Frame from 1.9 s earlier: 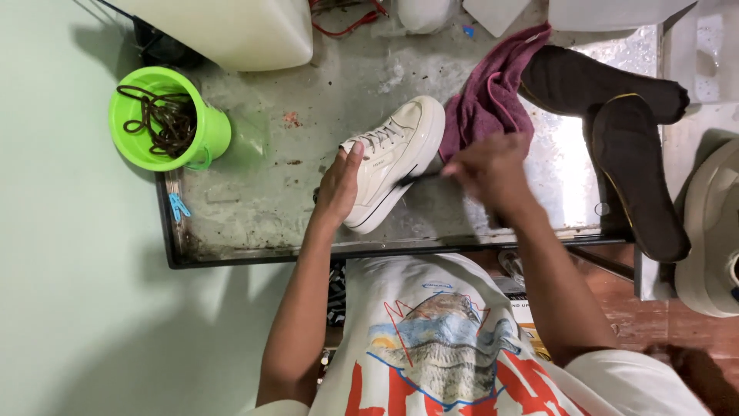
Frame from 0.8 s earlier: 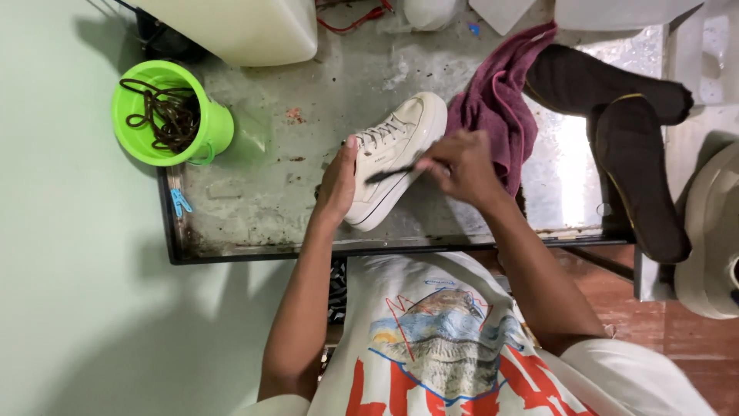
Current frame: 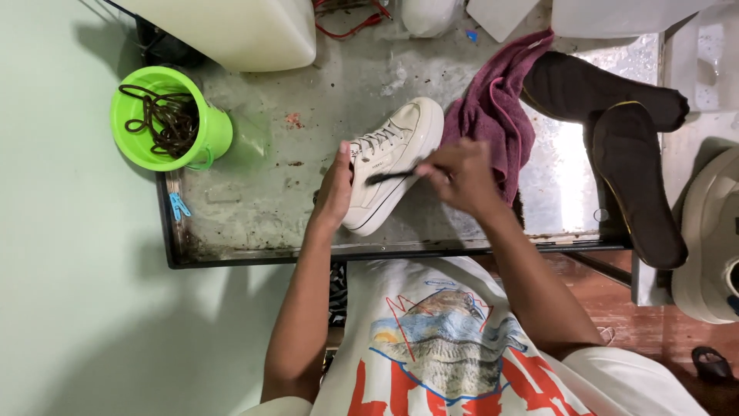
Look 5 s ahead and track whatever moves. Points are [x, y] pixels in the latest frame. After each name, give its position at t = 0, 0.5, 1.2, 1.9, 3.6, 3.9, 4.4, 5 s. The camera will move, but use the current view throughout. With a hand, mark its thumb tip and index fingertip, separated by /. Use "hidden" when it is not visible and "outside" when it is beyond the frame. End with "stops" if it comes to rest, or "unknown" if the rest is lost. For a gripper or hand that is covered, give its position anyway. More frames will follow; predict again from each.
white sneaker: [390, 164] [390, 165] [388, 162] [374, 168] [366, 168] [364, 167] [368, 172] [365, 163]
black toothbrush: [404, 174] [393, 164] [444, 151] [700, 141] hidden hidden [391, 166] [399, 176]
left hand: [348, 135]/[357, 149] [343, 137]/[355, 154] [385, 171]/[374, 171] [331, 234]/[288, 178] [346, 208]/[310, 180] [343, 216]/[305, 172] [339, 216]/[315, 176] [329, 204]/[314, 160]
right hand: [419, 166]/[425, 167] [404, 161]/[411, 163] [467, 154]/[472, 158] [705, 178]/[712, 156] unknown

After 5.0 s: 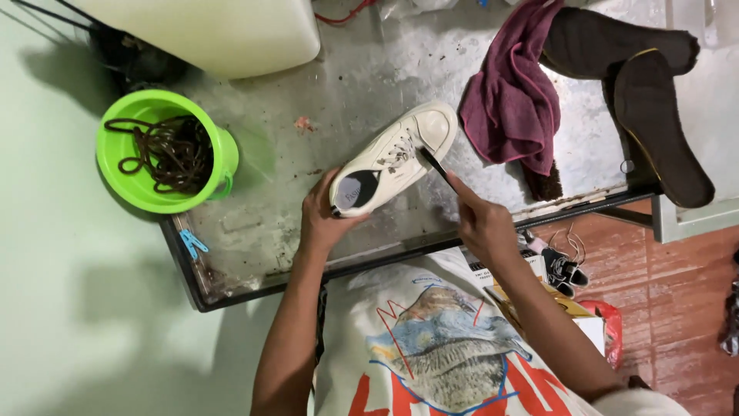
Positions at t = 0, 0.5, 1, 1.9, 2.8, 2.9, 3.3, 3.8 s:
black toothbrush: [439, 169] [456, 174] [448, 159] [444, 150] [460, 134] [452, 114] [454, 116] [462, 129]
right hand: [466, 202]/[448, 172] [479, 200]/[462, 171] [468, 191]/[454, 163] [458, 179]/[443, 151] [473, 171]/[459, 138] [468, 160]/[455, 128] [467, 161]/[455, 128] [472, 175]/[462, 140]

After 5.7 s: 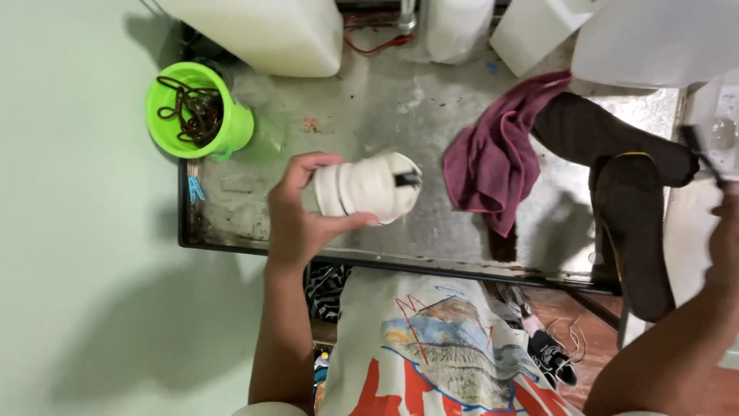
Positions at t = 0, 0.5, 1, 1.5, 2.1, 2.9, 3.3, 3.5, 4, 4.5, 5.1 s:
white sneaker: [367, 188] [383, 219] [387, 207] [391, 199] [391, 208] [403, 225] [408, 233] [401, 236] [390, 240] [367, 248] [366, 245]
black toothbrush: [707, 162] [420, 262] [431, 243] [424, 222] [402, 232] [412, 194] [395, 229] [391, 236] [398, 240] [400, 252] [407, 246]
left hand: [374, 222]/[328, 161] [372, 249]/[366, 197] [371, 236]/[375, 174] [370, 228]/[378, 166] [375, 236]/[389, 176] [386, 245]/[396, 150] [374, 232]/[403, 156] [394, 247]/[395, 155] [374, 255]/[379, 163] [341, 277]/[361, 196] [334, 270]/[358, 195]
right hand: [693, 186]/[693, 185] [437, 256]/[483, 250] [447, 240]/[497, 235] [430, 216]/[476, 213] [408, 226]/[448, 207] [398, 206]/[436, 196] [397, 214]/[442, 199] [396, 225]/[435, 205] [409, 234]/[439, 209] [412, 251]/[432, 241] [404, 268]/[428, 248]

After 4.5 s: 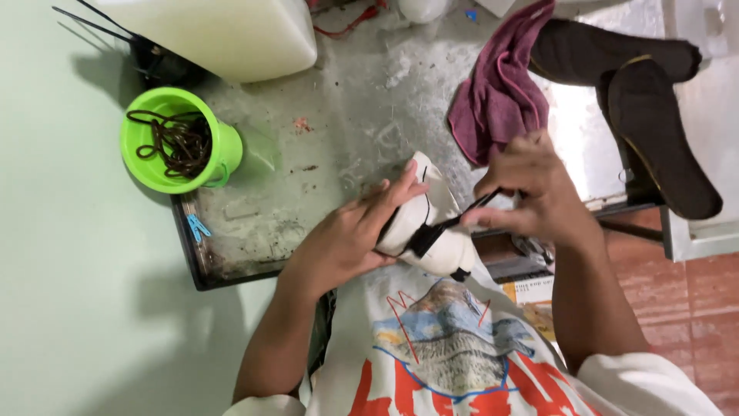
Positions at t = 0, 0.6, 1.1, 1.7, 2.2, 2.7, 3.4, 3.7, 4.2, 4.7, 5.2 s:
white sneaker: [425, 222] [423, 220] [413, 215] [396, 220] [398, 208] [428, 198] [429, 200] [435, 200] [438, 201] [431, 200] [424, 204]
black toothbrush: [457, 218] [467, 207] [435, 227] [441, 201] [434, 204] [471, 179] [472, 182] [482, 179] [475, 180] [467, 191] [461, 184]
left hand: [399, 265]/[411, 164] [390, 259]/[406, 165] [370, 256]/[396, 158] [352, 267]/[375, 179] [357, 253]/[376, 159] [394, 237]/[407, 126] [406, 228]/[412, 124] [404, 228]/[417, 124] [406, 229]/[420, 124] [403, 230]/[415, 127] [397, 234]/[407, 134]
right hand: [472, 212]/[487, 196] [473, 230]/[489, 203] [452, 225]/[464, 199] [440, 205]/[451, 201] [432, 219]/[449, 197] [466, 200]/[490, 170] [470, 194]/[491, 168] [473, 198]/[502, 173] [481, 194]/[507, 166] [473, 199]/[493, 179] [471, 187]/[485, 176]

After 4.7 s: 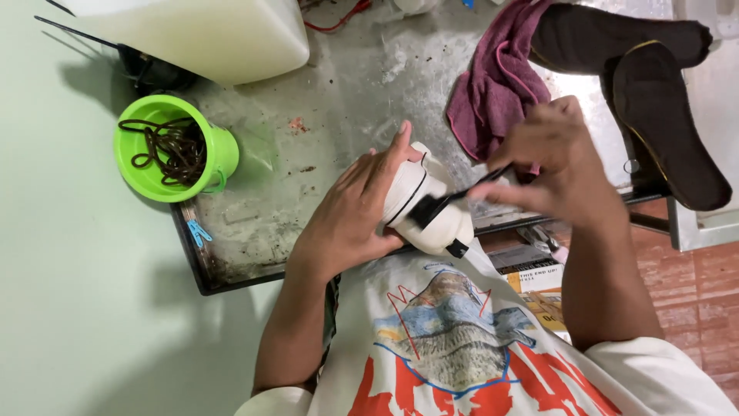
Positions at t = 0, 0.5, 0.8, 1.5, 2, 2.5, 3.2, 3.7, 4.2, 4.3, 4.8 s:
white sneaker: [427, 203] [420, 208] [417, 211] [415, 207] [431, 190] [441, 192] [396, 223] [391, 229] [381, 232] stops
black toothbrush: [464, 193] [457, 185] [444, 206] [449, 180] [437, 203] [467, 182] [443, 197] [416, 230] [402, 240] [417, 203] [438, 182]
left hand: [400, 233]/[407, 132] [394, 237]/[399, 139] [387, 246]/[394, 147] [389, 239]/[393, 141] [423, 225]/[408, 108] [425, 215]/[418, 107] [376, 255]/[371, 194] [374, 261]/[365, 204] [353, 257]/[355, 218] [346, 254]/[351, 220] [345, 251]/[358, 225]
right hand: [470, 202]/[490, 180] [468, 188]/[482, 175] [457, 192]/[468, 186] [456, 194]/[472, 175] [448, 199]/[496, 173] [457, 181]/[508, 167] [443, 198]/[454, 196] [416, 231]/[433, 218] [408, 228]/[421, 221] [420, 212]/[432, 206] [440, 191]/[447, 188]

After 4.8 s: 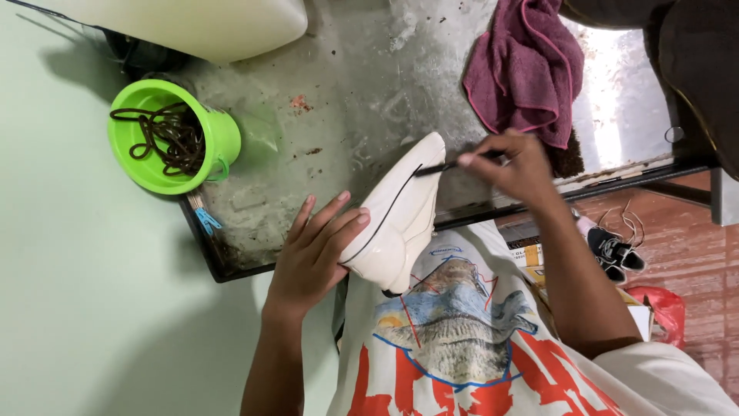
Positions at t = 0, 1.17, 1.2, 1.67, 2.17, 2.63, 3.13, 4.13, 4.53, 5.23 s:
white sneaker: [393, 216] [390, 207] [390, 206] [379, 195] [393, 160] [422, 134] [450, 106] [449, 156] [450, 153] [431, 151]
black toothbrush: [455, 163] [464, 142] [462, 145] [481, 131] [621, 74] outside outside [476, 144] [481, 141] [499, 150]
left hand: [356, 241]/[369, 217] [344, 226]/[362, 212] [345, 226]/[362, 211] [344, 221]/[348, 195] [376, 214]/[347, 155] [433, 168]/[368, 112] [485, 142]/[405, 95] [481, 192]/[414, 142] [477, 193]/[411, 141] [463, 188]/[391, 136]
right hand: [457, 173]/[465, 170] [457, 152]/[475, 146] [452, 154]/[470, 149] [480, 137]/[497, 131] [635, 76]/[646, 78] outside outside [566, 170]/[513, 161] [568, 170]/[517, 157] [558, 177]/[523, 162]

